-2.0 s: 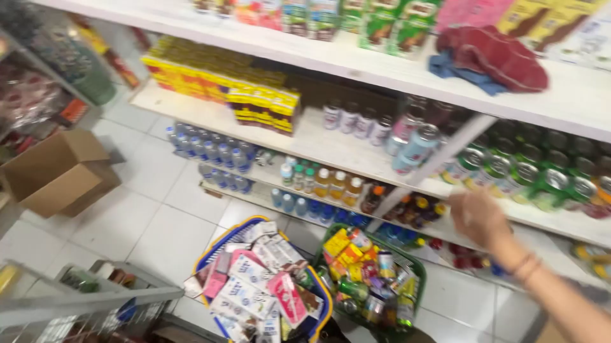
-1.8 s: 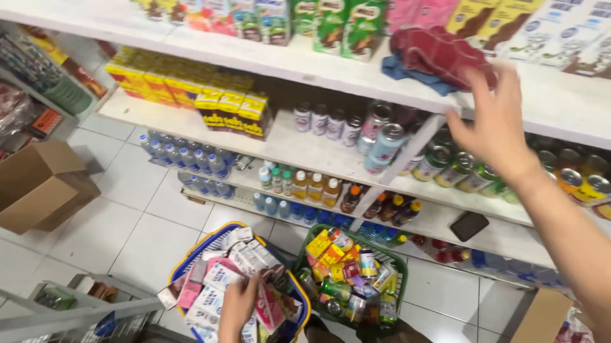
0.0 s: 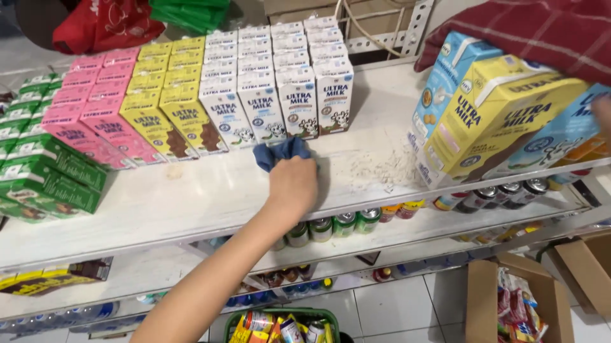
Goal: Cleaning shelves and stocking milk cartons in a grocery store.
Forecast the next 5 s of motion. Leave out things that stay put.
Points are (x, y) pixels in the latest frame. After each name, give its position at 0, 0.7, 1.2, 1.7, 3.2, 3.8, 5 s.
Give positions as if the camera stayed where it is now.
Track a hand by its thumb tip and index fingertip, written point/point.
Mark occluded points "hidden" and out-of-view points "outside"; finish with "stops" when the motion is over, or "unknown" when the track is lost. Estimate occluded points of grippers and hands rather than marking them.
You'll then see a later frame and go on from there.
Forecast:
blue cleaning cloth: (283, 152) (223, 220) (180, 303) (153, 225) (168, 198) (147, 171) (419, 189)
red checked cloth: (530, 33) (425, 60) hidden hidden hidden hidden hidden
left hand: (321, 166)/(310, 176) (232, 249)/(229, 235) (189, 339)/(176, 284) (101, 248)/(66, 226) (166, 214)/(171, 204) (151, 175)/(154, 176) (393, 223)/(388, 199)
right hand: (578, 128)/(571, 133) (362, 233)/(350, 209) (247, 277)/(243, 264) (249, 188)/(242, 187) (203, 191)/(191, 189) (178, 179)/(165, 173) (445, 210)/(435, 195)

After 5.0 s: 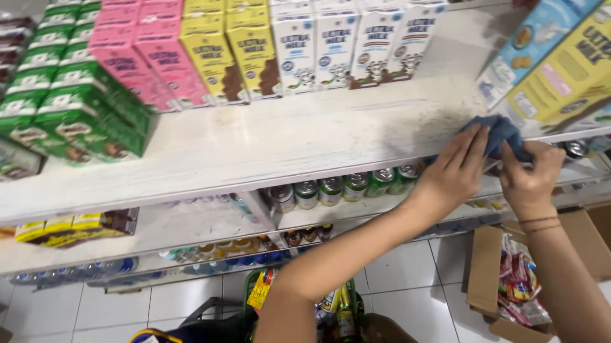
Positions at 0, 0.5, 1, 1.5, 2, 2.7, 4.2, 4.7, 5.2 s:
blue cleaning cloth: (496, 135) (450, 131) (440, 85) (385, 137) (354, 107) (250, 116) (178, 149) (113, 147) (116, 144)
left hand: (470, 164)/(468, 141) (419, 147)/(420, 143) (425, 123)/(427, 104) (354, 159)/(358, 149) (336, 123)/(337, 116) (232, 124)/(229, 118) (155, 167)/(154, 164) (100, 152)/(102, 150) (125, 162)/(99, 164)
right hand: (502, 163)/(497, 147) (486, 143)/(455, 124) (457, 90)/(456, 78) (417, 141)/(393, 124) (384, 112)/(368, 104) (286, 122)/(259, 109) (204, 156)/(177, 153) (147, 158)/(127, 147) (110, 135)/(57, 114)

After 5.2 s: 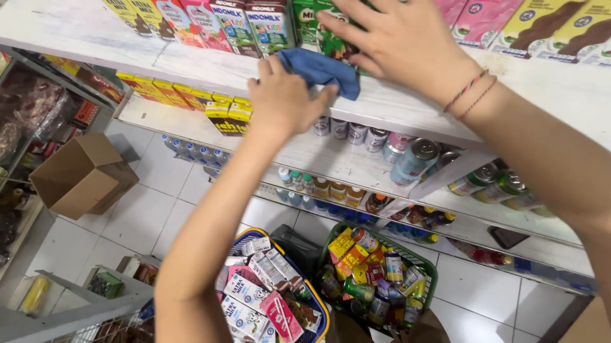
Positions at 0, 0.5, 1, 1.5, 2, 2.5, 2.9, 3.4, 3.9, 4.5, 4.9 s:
blue cleaning cloth: (321, 71) (343, 74) (313, 37) (251, 47) (200, 56) (204, 58) (64, 28) (141, 77) (129, 68) (96, 33) (216, 103)
left hand: (321, 93)/(295, 86) (340, 87)/(319, 71) (318, 67)/(313, 60) (318, 70)/(317, 62) (198, 67)/(192, 56) (195, 65)/(194, 56) (89, 45)/(73, 39) (142, 75)/(131, 71) (132, 70)/(121, 66) (101, 52)/(89, 39) (234, 107)/(224, 100)
right hand: (352, 62)/(325, 22) (362, 58)/(343, 23) (351, 42)/(330, 12) (272, 26)/outside (269, 34)/(270, 7) (266, 35)/(271, 10) (260, 35)/(266, 9) (260, 36)/(264, 9) (260, 35)/(262, 9) (258, 33)/(263, 6) (257, 30)/(260, 3)

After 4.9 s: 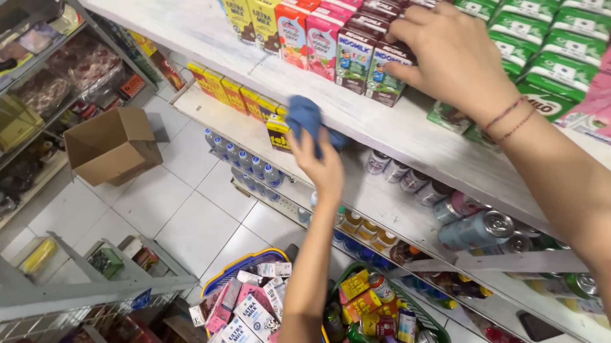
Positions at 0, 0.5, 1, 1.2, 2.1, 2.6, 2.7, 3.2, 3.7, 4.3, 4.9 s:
blue cleaning cloth: (307, 122) (454, 170) outside outside outside outside outside outside outside hidden hidden
left hand: (325, 131)/(315, 121) (449, 200)/(450, 182) outside outside outside outside outside outside unknown
right hand: (389, 69)/(404, 46) (467, 58)/(473, 23) outside outside outside outside outside outside outside unknown

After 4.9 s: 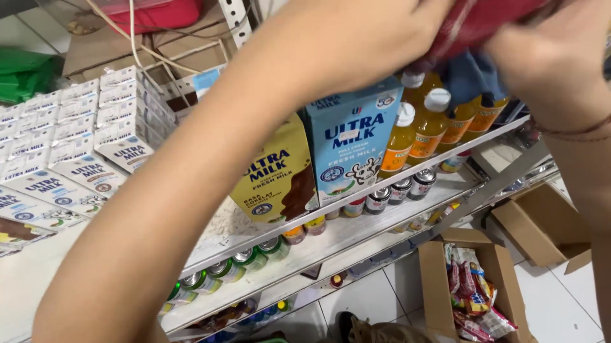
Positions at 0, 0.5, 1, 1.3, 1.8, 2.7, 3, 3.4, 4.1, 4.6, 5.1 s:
blue cleaning cloth: (473, 78) (460, 79) stops
red checked cloth: (487, 21) (451, 29) (441, 21) stops
pair of large milk cartons, yellow and blue: (267, 167) (267, 167) (241, 142) (247, 136) (237, 146) (268, 168) (212, 195) (187, 128) outside outside outside
pair of large blue milk cartons: (351, 141) (351, 141) (334, 113) (335, 104) (259, 123) stops
left hand: outside/(420, 9) (219, 180)/(130, 66) (252, 193)/(161, 94) (248, 186)/(172, 95) (230, 198)/(168, 114) (218, 257)/(140, 158) (237, 262)/(204, 195) (138, 241)/outside outside (6, 107)/outside outside
right hand: (481, 57)/(495, 23) (458, 54)/(455, 11) (361, 126)/outside (357, 122)/(342, 4) (264, 213)/(258, 124) (311, 225)/(304, 193) (232, 250)/(206, 143) (260, 197)/(243, 152) outside outside outside

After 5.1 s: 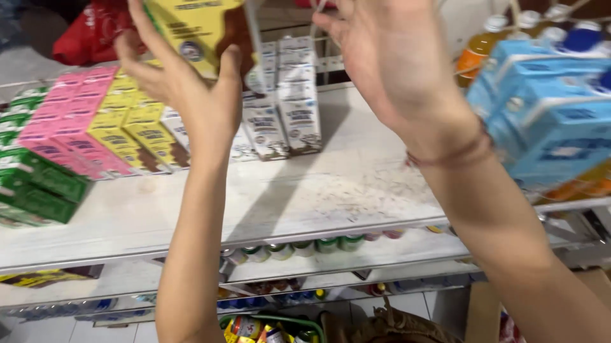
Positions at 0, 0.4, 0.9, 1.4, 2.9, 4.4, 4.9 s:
pair of large milk cartons, yellow and blue: (205, 38) (223, 33) stops
pair of large blue milk cartons: (544, 119) (544, 119) (560, 138) (531, 132) (85, 49) (100, 72) (82, 78)
left hand: (236, 64)/(146, 10) (478, 159)/(430, 61) (546, 204)/(510, 76) (524, 186)/(468, 83) (48, 58)/outside (158, 98)/(47, 67) (176, 122)/(112, 94)
right hand: outside outside (592, 192)/(565, 109) (561, 183)/(530, 115) (103, 42)/outside unknown

